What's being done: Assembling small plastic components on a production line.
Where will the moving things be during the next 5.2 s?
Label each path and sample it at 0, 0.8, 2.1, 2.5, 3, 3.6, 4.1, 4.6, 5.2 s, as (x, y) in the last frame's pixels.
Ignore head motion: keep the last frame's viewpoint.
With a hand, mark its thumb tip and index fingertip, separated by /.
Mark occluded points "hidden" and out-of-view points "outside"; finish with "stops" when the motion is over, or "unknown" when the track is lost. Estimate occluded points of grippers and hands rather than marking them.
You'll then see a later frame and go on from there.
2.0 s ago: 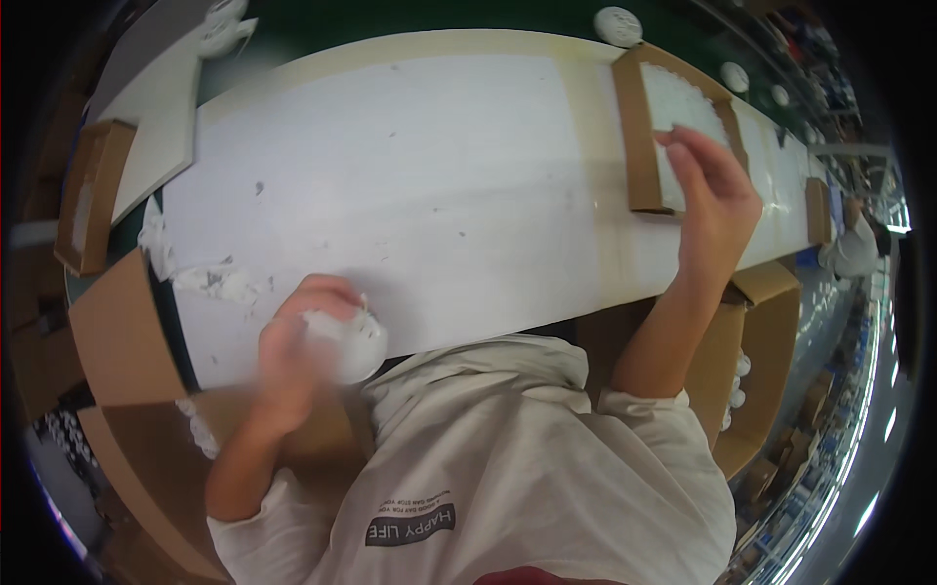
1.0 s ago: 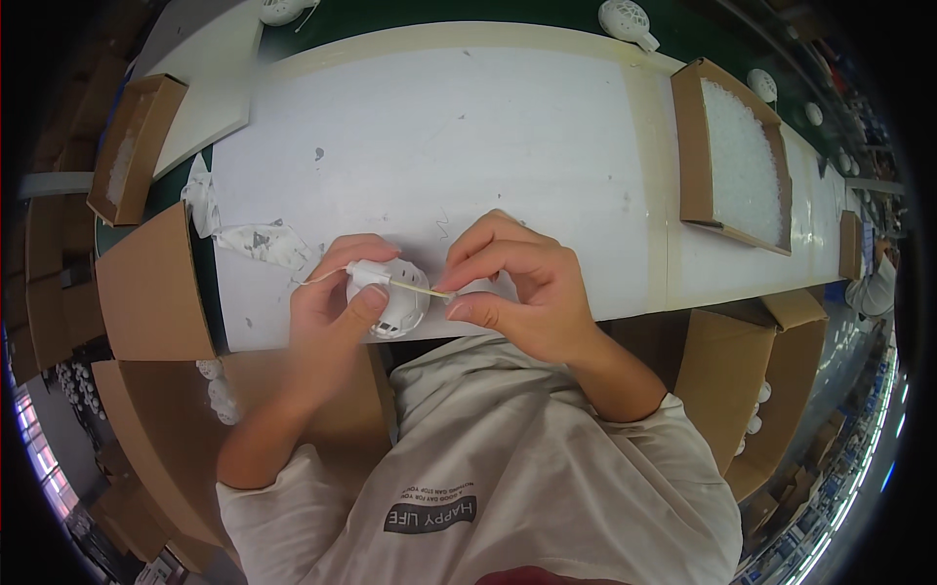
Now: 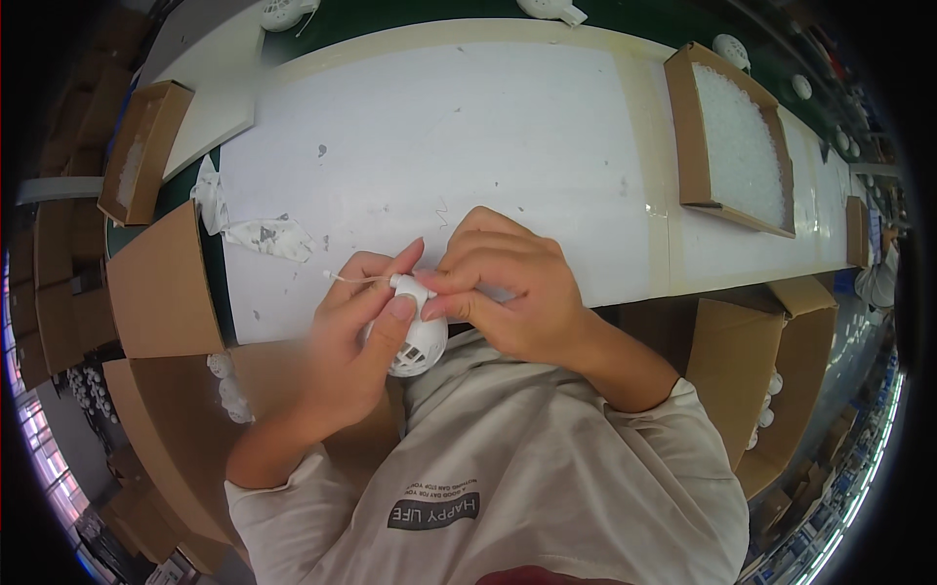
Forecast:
white mini fan head: (546, 6) (546, 6) (546, 6) (546, 6) (546, 6) (546, 6) (403, 2) (289, 28) (349, 161)
handful of small clear plastic rings: hidden (722, 133) hidden (514, 123) stops
left hand: (404, 299)/(424, 272) (189, 395)/(175, 364) (524, 347)/(530, 323) (536, 342)/(543, 315) (495, 357)/(501, 330) (470, 168)/(463, 109) (295, 56)/(316, 27) (270, 41)/(282, 21) (379, 240)/(373, 233)
right hand: (436, 317)/(443, 292) (704, 140)/(716, 117) (466, 141)/(460, 120) (492, 233)/(474, 193) (484, 292)/(473, 276) (527, 296)/(500, 285) (437, 64)/(427, 57) (519, 108)/(518, 98) (414, 282)/(414, 254)

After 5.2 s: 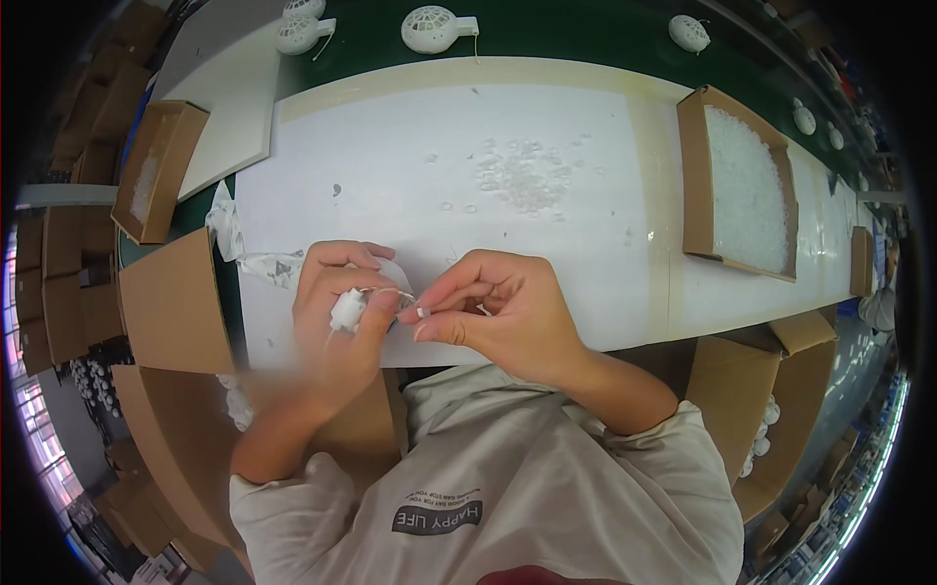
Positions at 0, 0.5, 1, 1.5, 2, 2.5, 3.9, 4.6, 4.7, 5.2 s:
white mini fan head: (373, 290) (373, 326) (410, 383) (419, 380) (388, 313) (379, 295) (384, 292) (413, 326) (415, 328) (419, 338)
left hand: (391, 290)/(386, 283) (418, 340)/(413, 304) (401, 401)/(426, 256) (434, 341)/(441, 275) (377, 288)/(413, 236) (379, 279)/(374, 247) (396, 294)/(390, 242) (413, 322)/(420, 266) (413, 321)/(421, 267) (426, 322)/(438, 282)
right hand: (423, 334)/(424, 307) (419, 332)/(425, 307) (423, 367)/(424, 351) (454, 342)/(443, 331) (463, 203)/(456, 196) (446, 304)/(439, 281) (436, 305)/(437, 288) (446, 317)/(452, 297) (449, 320)/(452, 296) (460, 318)/(466, 310)

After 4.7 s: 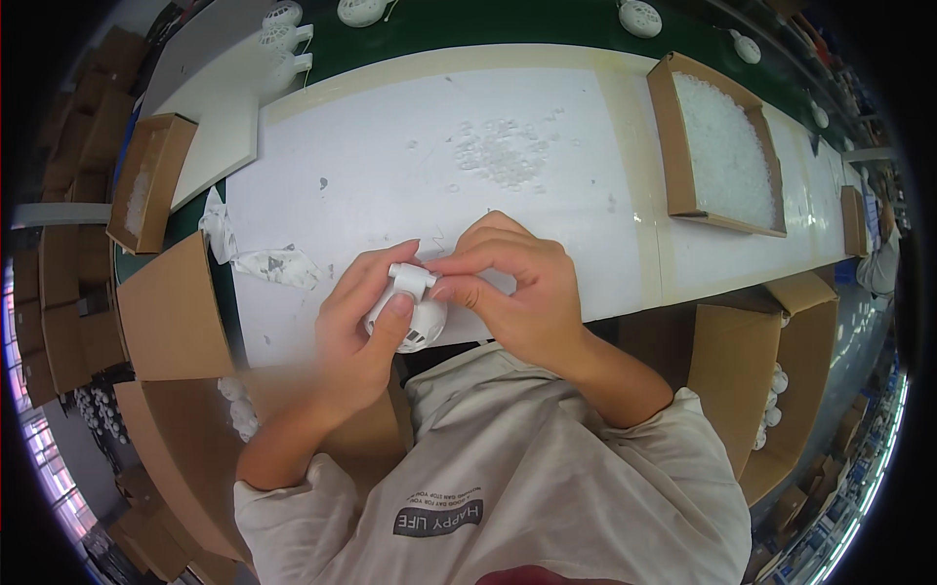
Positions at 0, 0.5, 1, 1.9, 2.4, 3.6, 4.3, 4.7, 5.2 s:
white mini fan head: (408, 312) (413, 322) (209, 440) hidden hidden hidden hidden hidden hidden
white mini fan head: (278, 70) (278, 70) (278, 70) (355, 16) (377, 338) (365, 338) (379, 341) (393, 350) (401, 355)
left hand: (403, 296)/(408, 245) (417, 296)/(427, 260) (161, 411)/(142, 368) outside (370, 331)/(397, 287) (372, 346)/(376, 295) (385, 345)/(389, 299) (383, 353)/(404, 305) (379, 341)/(412, 302)
right hand: (439, 293)/(439, 267) (450, 290)/(454, 280) (470, 208)/(461, 174) (472, 203)/(467, 184) (478, 268)/(463, 254) (420, 323)/(413, 303) (434, 311)/(432, 299) (430, 330)/(425, 312) (435, 332)/(439, 314)

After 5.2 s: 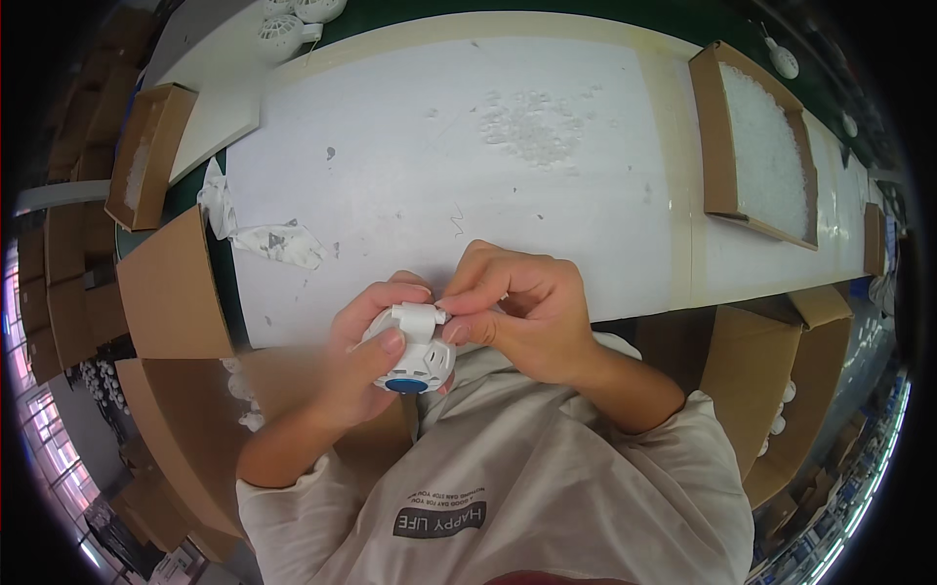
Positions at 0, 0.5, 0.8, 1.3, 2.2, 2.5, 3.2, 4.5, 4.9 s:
white mini fan head: (408, 351) (415, 345) (377, 308) (362, 298) (366, 301) (374, 300) (401, 340) hidden hidden
white mini fan head: (281, 37) (281, 37) (281, 37) (281, 37) (281, 37) (281, 37) (281, 37) (278, 40) (369, 259)
left hand: (385, 335)/(423, 291) (404, 314)/(433, 282) (346, 280)/(370, 221) (322, 281)/(351, 203) (400, 308)/(335, 227) (411, 311)/(354, 241) (441, 368)/(402, 243) (282, 56)/(289, 19) (329, 215)/(362, 192)
right hand: (448, 328)/(454, 308) (459, 310)/(481, 303) (449, 178)/(435, 144) (451, 166)/(445, 147) (451, 284)/(440, 259) (451, 285)/(443, 253) (437, 296)/(442, 283) (569, 172)/(571, 164) (533, 235)/(532, 213)

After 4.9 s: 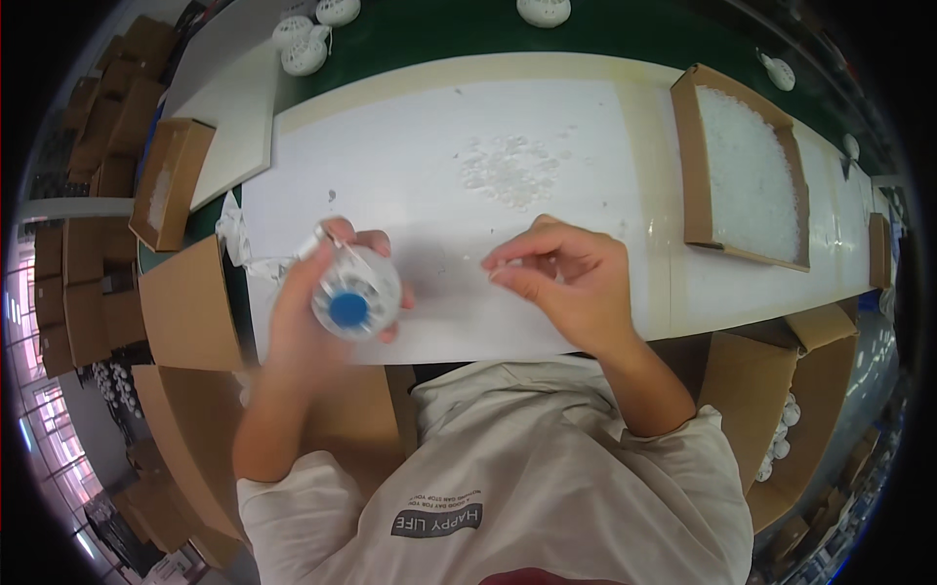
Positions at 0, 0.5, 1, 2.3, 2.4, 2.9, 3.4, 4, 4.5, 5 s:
white mini fan head: (356, 294) (373, 310) (381, 315) (428, 375) (432, 353) (399, 318) (389, 316) (409, 338) (419, 353) (236, 440)
left hand: (324, 257)/(351, 238) (388, 322)/(382, 313) (408, 331)/(402, 306) (430, 364)/(452, 316) (422, 348)/(443, 309) (383, 292)/(406, 259) (386, 311)/(389, 269) (408, 325)/(408, 257) (421, 319)/(429, 271) (222, 418)/(207, 367)
right hand: (506, 273)/(503, 253) (422, 320)/(417, 299) (428, 319)/(424, 298) (497, 287)/(486, 251) (588, 173)/(592, 149) (527, 246)/(517, 230) (452, 305)/(438, 285) (444, 312)/(434, 296) (456, 317)/(460, 312) (618, 158)/(620, 136)

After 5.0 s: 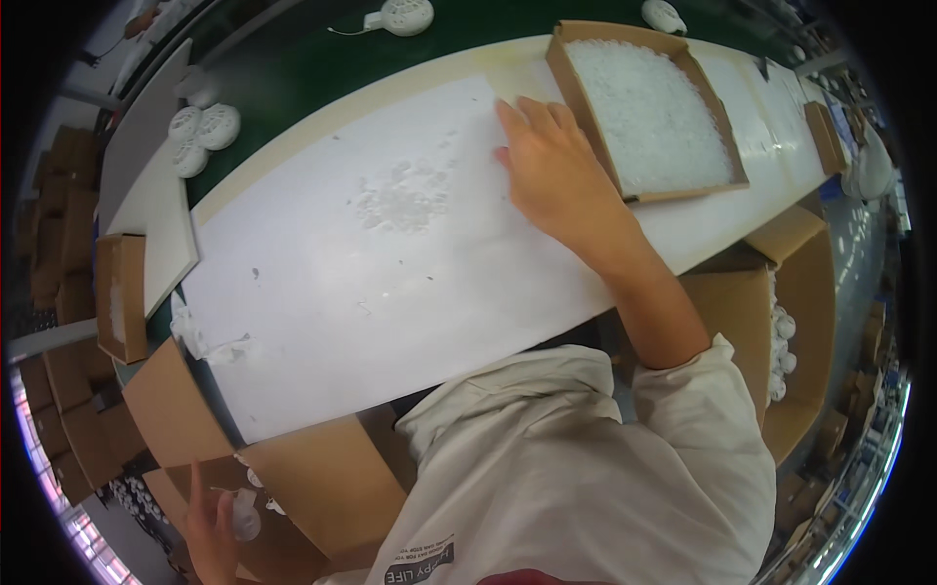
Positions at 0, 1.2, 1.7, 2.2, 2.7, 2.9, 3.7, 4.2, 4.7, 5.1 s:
white mini fan head: (189, 158) (223, 354) (281, 373) (304, 390) (333, 415) (334, 434) (343, 403) (330, 384) (336, 398) (328, 385)
left hand: (227, 499)/(201, 456) (185, 331)/(198, 310) (316, 379)/(301, 380) (349, 402)/(329, 376) (358, 442)/(312, 325) (343, 451)/(317, 332) (327, 395)/(362, 354) (301, 368)/(315, 330) (310, 393)/(334, 357) (337, 387)/(328, 335)
right hand: (510, 146)/(507, 122) (517, 149)/(515, 141) (331, 379)/(320, 374) (345, 381)/(335, 373) (348, 405)/(332, 395) (349, 416)/(337, 409) (487, 140)/(478, 117) (448, 205)/(453, 204) (369, 382)/(356, 367) (377, 381)/(363, 367)

